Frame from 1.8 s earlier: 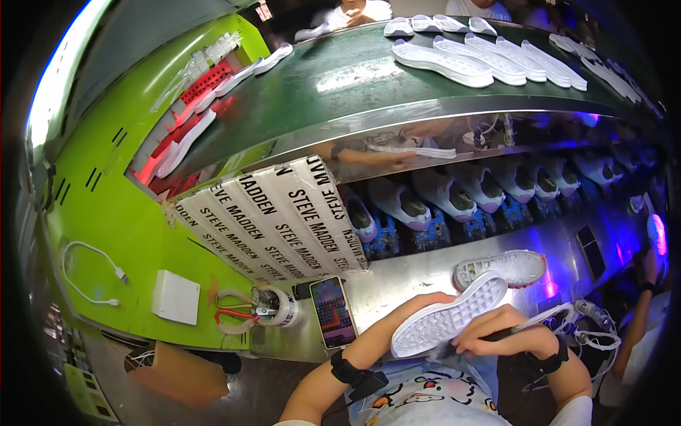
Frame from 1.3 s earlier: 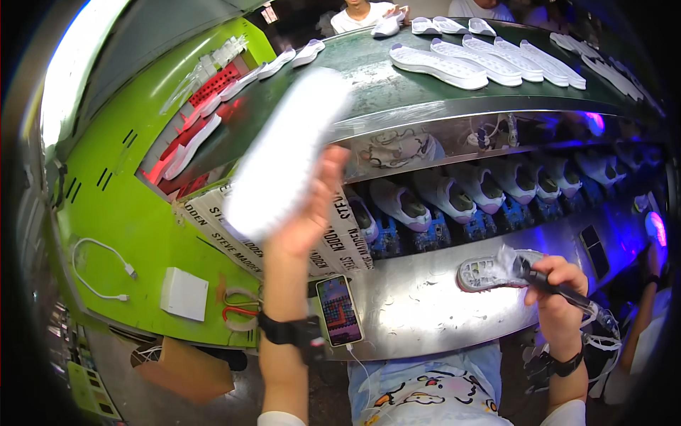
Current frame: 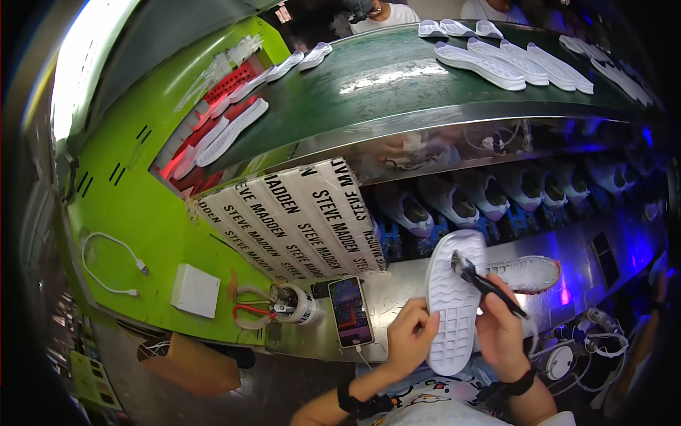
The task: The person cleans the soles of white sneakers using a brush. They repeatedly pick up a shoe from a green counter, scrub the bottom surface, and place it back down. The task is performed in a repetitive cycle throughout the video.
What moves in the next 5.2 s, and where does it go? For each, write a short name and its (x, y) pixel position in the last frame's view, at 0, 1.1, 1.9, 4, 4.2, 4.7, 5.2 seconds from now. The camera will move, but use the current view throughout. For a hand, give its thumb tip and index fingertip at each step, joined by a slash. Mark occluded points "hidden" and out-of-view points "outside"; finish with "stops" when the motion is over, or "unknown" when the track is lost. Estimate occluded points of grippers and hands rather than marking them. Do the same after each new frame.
black-handled brush with hose: (484, 284) (502, 308) (509, 299) (506, 319) (492, 326) (473, 384) (511, 337)
white sneaker sole: (454, 302) (468, 331) (469, 322) (476, 297) (466, 284) (474, 350) (466, 318)
left hand: (435, 316)/(428, 321) (329, 316)/(331, 308) (403, 312)/(414, 306) (447, 290)/(480, 288) (435, 278)/(469, 274) (479, 326)/(488, 335) (448, 312)/(484, 305)
right hand: (494, 297)/(490, 274) (505, 312)/(501, 298) (517, 302)/(509, 284) (494, 331)/(498, 312) (473, 350)/(470, 331) (465, 389)/(452, 378) (494, 344)/(495, 325)

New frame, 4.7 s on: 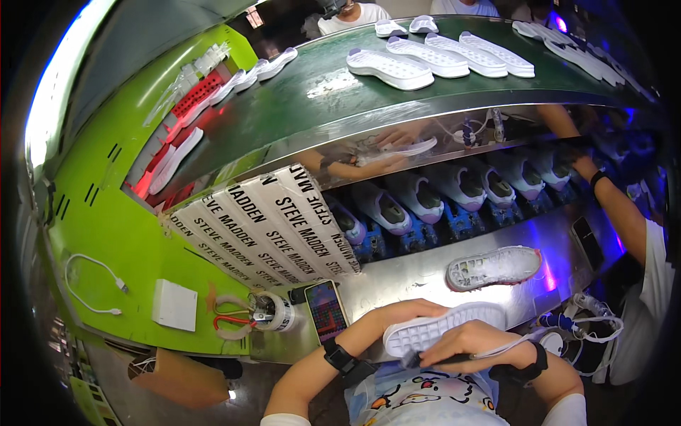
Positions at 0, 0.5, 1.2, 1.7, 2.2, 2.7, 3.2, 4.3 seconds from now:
black-handled brush with hose: (447, 359) (473, 309) (463, 326) (458, 343) (500, 323) (549, 290) (461, 283) (503, 281)
white sneaker sole: (442, 329) (427, 300) (416, 279) (454, 294) (420, 260) (180, 146) stops
white sneaker sole: (389, 68) (389, 68) (389, 68) (389, 68) (389, 68) (351, 60) (438, 306) (462, 276)
left hand: (443, 308)/(454, 316) (409, 299)/(443, 288) (394, 278)/(437, 274) (433, 293)/(447, 297) (402, 248)/(430, 241) (355, 64)/(347, 79) (406, 334)/(402, 326) (430, 284)/(459, 269)
right hand: (440, 365)/(425, 357) (458, 318)/(454, 301) (434, 342)/(422, 342) (454, 356)/(446, 351) (507, 318)/(497, 316) (551, 305)/(551, 273) (477, 296)/(469, 278) (490, 297)/(493, 277)

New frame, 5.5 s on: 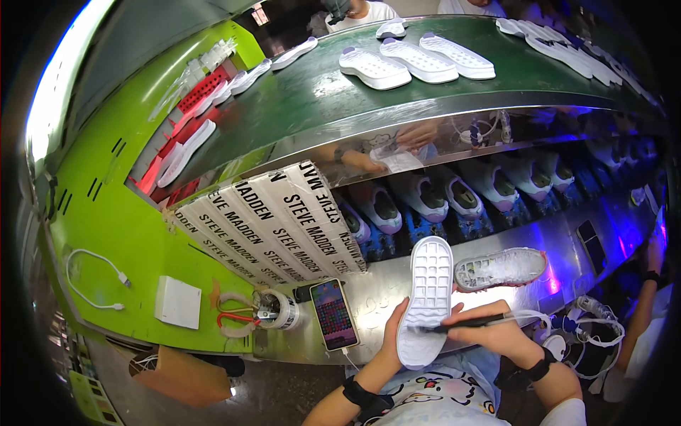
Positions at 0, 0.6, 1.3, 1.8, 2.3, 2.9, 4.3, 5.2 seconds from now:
black-handled brush with hose: (466, 324) (451, 324) (474, 346) (526, 315) (538, 271) (478, 281) (498, 309) (478, 329)
white sneaker sole: (426, 302) (419, 283) (460, 309) (449, 315) (188, 137) stops
white sneaker sole: (375, 68) (375, 68) (375, 68) (375, 68) (375, 68) (449, 295) (457, 281) (440, 298)
left hand: (410, 296)/(443, 283) (402, 277)/(437, 269) (445, 300)/(465, 298) (458, 296)/(464, 302) (326, 70)/(325, 97) (424, 326)/(419, 329) (424, 288)/(458, 282) (416, 292)/(447, 275)
right hand: (460, 327)/(453, 312) (437, 340)/(428, 329) (466, 354)/(457, 352) (513, 316)/(505, 317) (537, 281)/(538, 260) (493, 293)/(486, 273) (481, 317)/(480, 296) (471, 344)/(464, 329)

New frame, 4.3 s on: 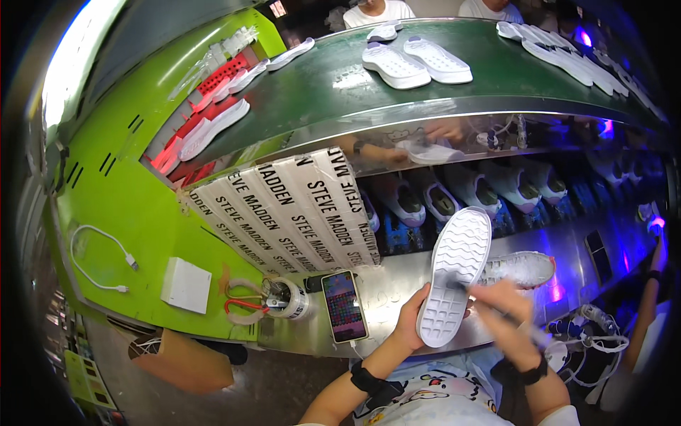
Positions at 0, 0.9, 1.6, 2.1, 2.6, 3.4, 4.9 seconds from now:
black-handled brush with hose: (492, 305) (472, 323) (474, 330) (491, 333) (558, 287) (492, 283) (509, 298)
white sneaker sole: (454, 277) (440, 294) (449, 275) (479, 298) (227, 104) (216, 123) (216, 123)
white sneaker sole: (396, 65) (396, 65) (396, 65) (396, 65) (396, 65) (464, 306) (475, 319)
left hand: (422, 284)/(455, 280) (415, 287)/(445, 273) (422, 268)/(461, 267) (469, 288)/(478, 302) (326, 111)/(352, 111) (362, 333)/(362, 321) (327, 335)/(334, 330)
right hand: (475, 312)/(475, 292) (465, 338)/(459, 324) (457, 340)/(447, 343) (486, 342)/(477, 340) (545, 299)/(549, 280) (498, 293)/(491, 276) (514, 302)/(508, 286)

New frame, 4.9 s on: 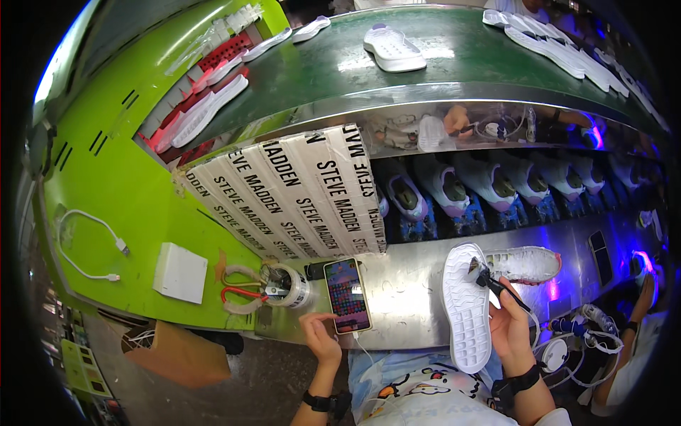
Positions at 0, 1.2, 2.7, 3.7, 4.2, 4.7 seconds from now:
black-handled brush with hose: (501, 290) (482, 341) (487, 329) (544, 320) (566, 292) (564, 292)
white sneaker sole: (467, 308) (486, 299) (481, 266) (488, 240) (236, 72) (236, 72)
white sneaker sole: (394, 48) (394, 48) (394, 48) (394, 48) (357, 51) (341, 65)
left hand: (318, 321)/(325, 315) (464, 276)/(478, 290) (450, 259)/(480, 266) (437, 218)/(462, 214) (360, 44)/(326, 45) (295, 82)/(299, 74)
right hand: (506, 293)/(500, 278) (471, 352)/(457, 347) (477, 338)/(467, 333) (564, 324)/(547, 327) (566, 306)/(568, 285) (566, 305)/(566, 285)

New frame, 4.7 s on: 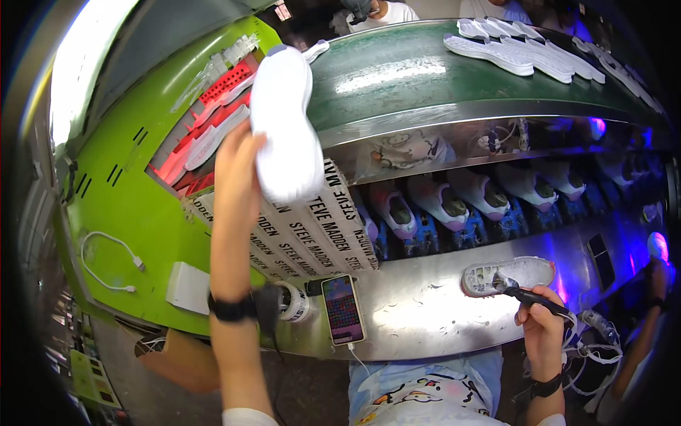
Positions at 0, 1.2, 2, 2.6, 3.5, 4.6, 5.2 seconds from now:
black-handled brush with hose: (532, 298) (449, 358) (443, 348) (463, 353) (548, 305) (537, 276) (564, 279)
white sneaker sole: (285, 125) (456, 335) (423, 301) (451, 294) (261, 133) (224, 132) (224, 132)
white sneaker sole: (488, 55) (488, 55) (488, 55) (488, 55) (488, 55) (488, 55) (455, 127)
left hand: (262, 133)/(268, 123) (447, 324)/(459, 330) (408, 293)/(439, 280) (436, 285)/(466, 293) (292, 157)/(325, 141) (440, 57)/(415, 69) (410, 162)/(390, 129)
right hand: (535, 312)/(534, 291) (453, 369)/(440, 363) (431, 351)/(425, 339) (450, 358)/(442, 355) (546, 320)/(545, 298) (538, 286)/(532, 280) (560, 292)/(555, 273)

